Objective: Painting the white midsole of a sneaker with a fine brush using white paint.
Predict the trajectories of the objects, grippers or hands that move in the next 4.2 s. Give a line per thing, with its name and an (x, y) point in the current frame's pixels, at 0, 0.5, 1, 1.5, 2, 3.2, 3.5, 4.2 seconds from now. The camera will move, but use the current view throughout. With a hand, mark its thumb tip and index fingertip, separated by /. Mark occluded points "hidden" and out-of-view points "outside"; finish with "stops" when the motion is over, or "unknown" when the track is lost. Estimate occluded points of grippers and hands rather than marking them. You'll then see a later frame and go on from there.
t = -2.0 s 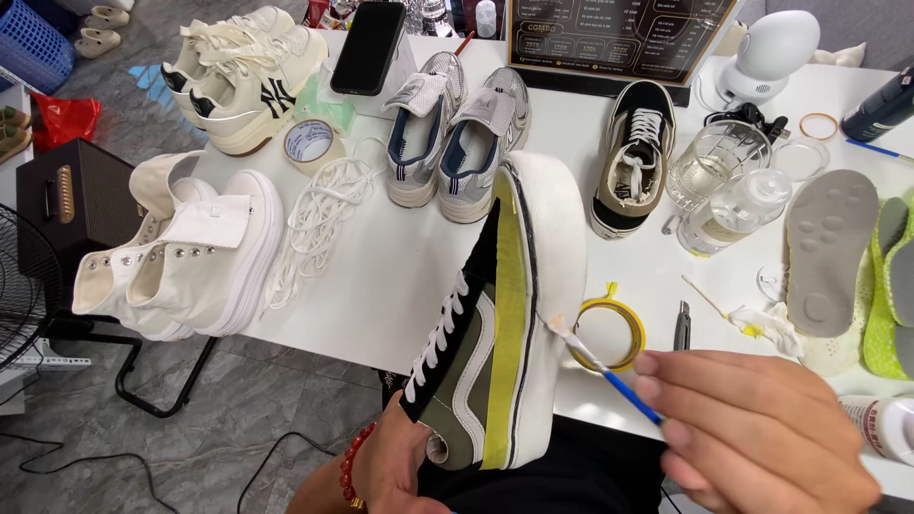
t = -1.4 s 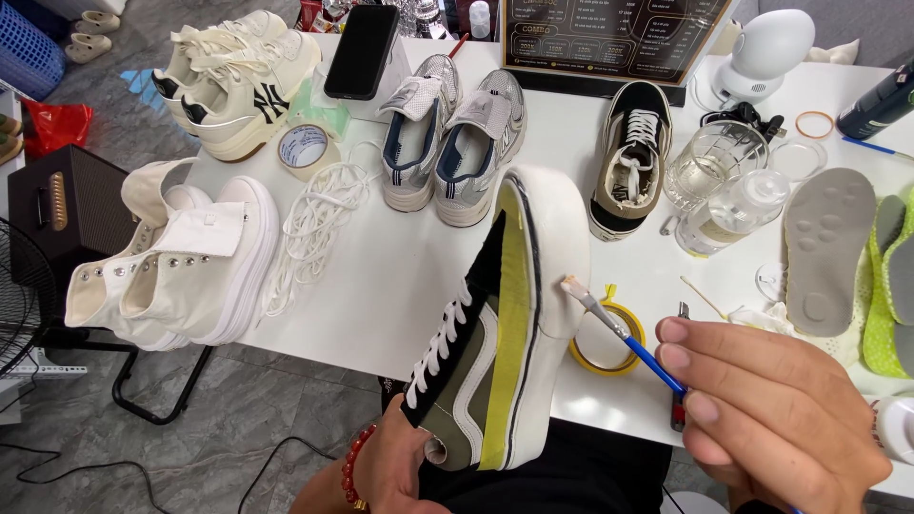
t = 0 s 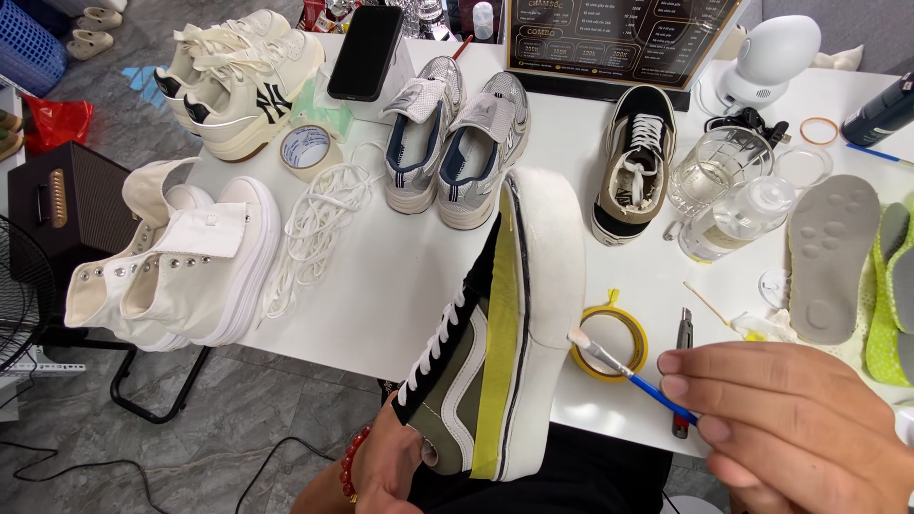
olive and black sneaker with yellow masking tape: (500, 331) (493, 322) (490, 319) (504, 319) (518, 332) (531, 328) (519, 325) (536, 327)
fine paintbrush with blue handle: (683, 413) (640, 421) (651, 419) (678, 393) (651, 403) (722, 363) (729, 377) (722, 347)
left hand: (412, 510)/(429, 382) (418, 501)/(435, 363) (409, 493)/(434, 362) (421, 507)/(439, 377) outside/(457, 413) (451, 439)/(455, 438) outside/(461, 405) outside/(475, 405)
right hand: (716, 430)/(724, 407) (644, 444)/(668, 412) (659, 438)/(677, 410) (679, 405)/(704, 400) (643, 413)/(674, 404) (754, 360)/(729, 352) (765, 364)/(746, 361) (741, 340)/(722, 338)

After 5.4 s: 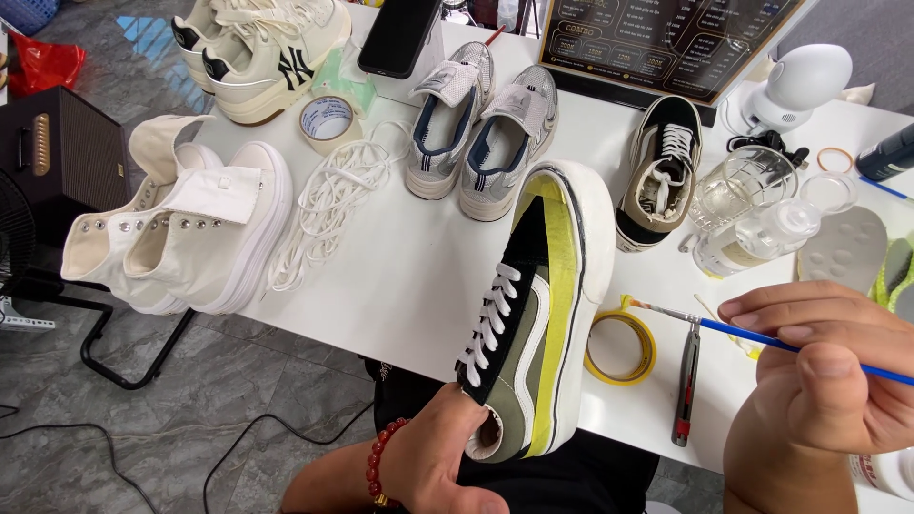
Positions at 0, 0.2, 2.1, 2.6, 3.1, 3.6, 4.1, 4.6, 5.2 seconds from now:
olive and black sneaker with yellow masking tape: (543, 314) (539, 313) hidden (559, 318) (541, 309) (584, 247) (605, 210) (622, 211) (646, 184)
fine paintbrush with blue handle: (774, 341) (773, 332) (742, 413) (747, 411) (764, 382) (826, 337) (886, 318) (858, 306) outside
left hand: (496, 508)/(523, 349) (502, 495)/(540, 361) unknown
right hand: (830, 336)/(799, 330) (835, 337)/(797, 328) (770, 423)/(781, 415) (766, 430)/(770, 414) (808, 398)/(779, 384) (891, 362)/(858, 336) outside (889, 321)/(895, 301) outside

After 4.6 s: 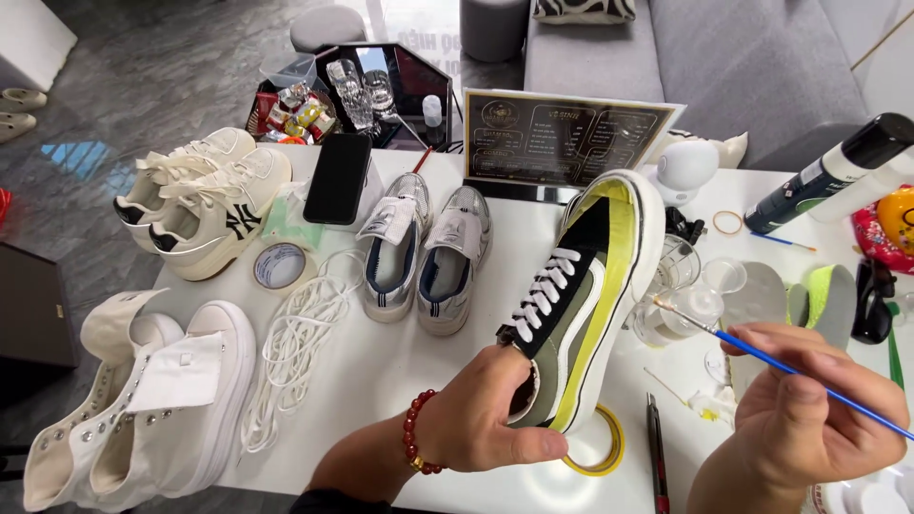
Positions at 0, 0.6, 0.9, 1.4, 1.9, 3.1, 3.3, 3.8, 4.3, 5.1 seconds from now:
olive and black sneaker with yellow masking tape: (586, 303) (602, 273) (597, 218) (522, 57) outside outside outside outside outside outside
fine paintbrush with blue handle: (785, 368) (836, 331) (907, 286) outside hidden hidden hidden hidden hidden hidden
left hand: (560, 447)/(568, 381) (569, 405)/(566, 360) (559, 356)/(557, 328) (442, 219)/(433, 252) unknown
right hand: (810, 381)/(812, 362) (857, 346)/(848, 335) (907, 280)/(887, 277) outside unknown

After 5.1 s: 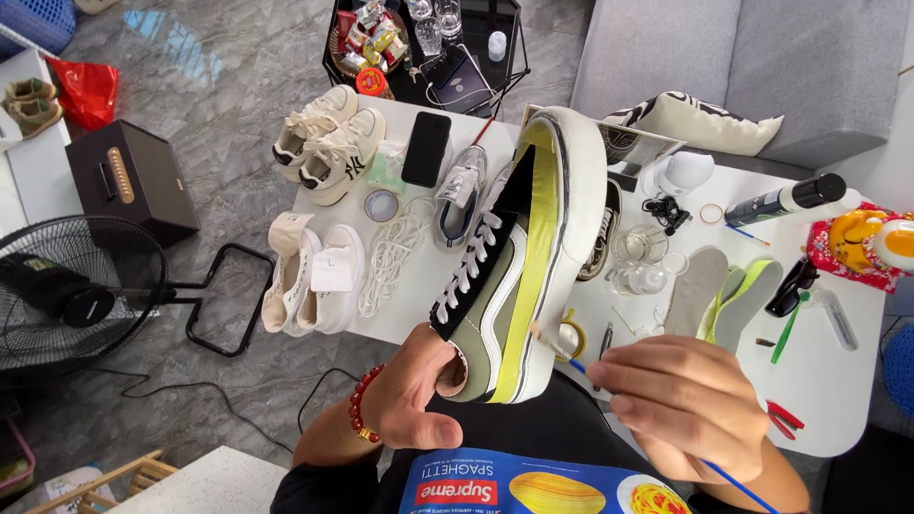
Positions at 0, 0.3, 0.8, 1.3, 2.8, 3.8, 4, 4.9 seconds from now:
olive and black sneaker with yellow masking tape: (523, 260) (505, 257) (411, 298) (188, 400) (3, 167) (243, 9) (251, 20) (225, 113)
fine paintbrush with blue handle: (650, 418) (643, 402) (580, 348) (337, 384) (180, 164) (445, 126) (456, 124) (445, 140)
left hand: (452, 436)/(500, 329) (443, 442)/(482, 314) (403, 493)/(426, 353) outside/(247, 455) outside/(42, 224) (208, 19)/(239, 43) (224, 26)/(242, 43) (121, 108)/(148, 112)
right hand: (616, 392)/(625, 388) (606, 384)/(619, 377) (552, 348)/(547, 334) (322, 389)/(320, 375) (183, 165)/(179, 157) (457, 102)/(470, 102) (445, 123)/(465, 116) (445, 141)/(454, 133)

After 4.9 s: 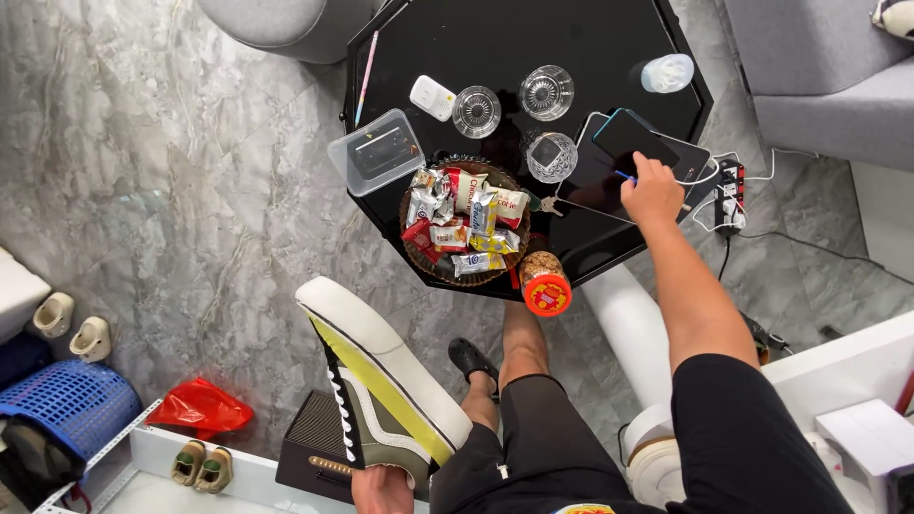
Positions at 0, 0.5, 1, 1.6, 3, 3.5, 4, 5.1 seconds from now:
olive and black sneaker with yellow masking tape: (380, 385) (411, 382) outside outside outside outside outside outside
fine paintbrush with blue handle: (631, 180) (715, 402) outside outside outside outside outside outside
left hand: outside/(377, 499) outside/(411, 439) outside outside outside outside outside outside
right hand: (630, 179)/(635, 155) (693, 265)/(671, 255) outside outside outside outside outside outside

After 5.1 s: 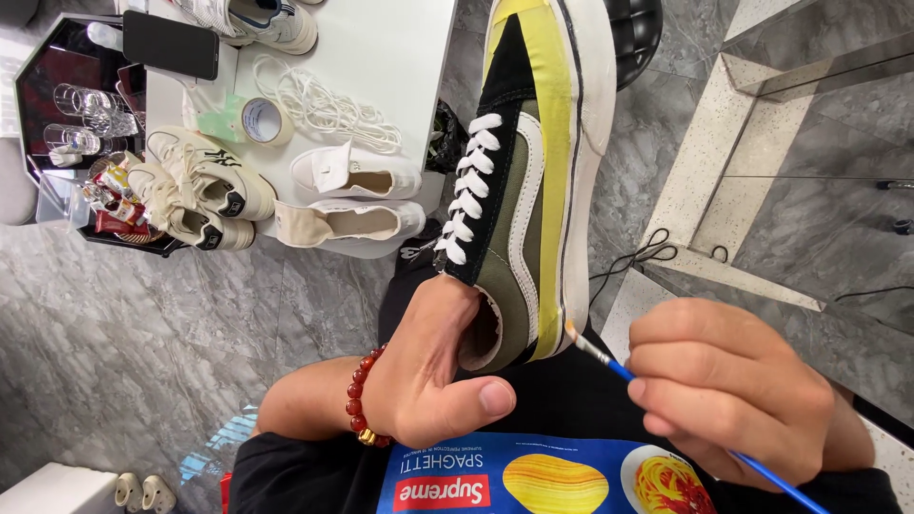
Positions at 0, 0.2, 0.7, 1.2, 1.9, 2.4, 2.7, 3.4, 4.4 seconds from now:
olive and black sneaker with yellow masking tape: (531, 178) (548, 160) (545, 59) outside outside outside outside outside outside
fine paintbrush with blue handle: (693, 420) (757, 385) (715, 283) (715, 83) outside outside outside outside outside
left hand: (512, 390)/(548, 277) (532, 373)/(558, 240) (507, 199)/(540, 111) outside outside outside outside outside outside
right hand: (632, 410)/(647, 377) (685, 383)/(696, 349) (667, 286)/(684, 256) (666, 87)/(677, 62) outside outside outside outside outside

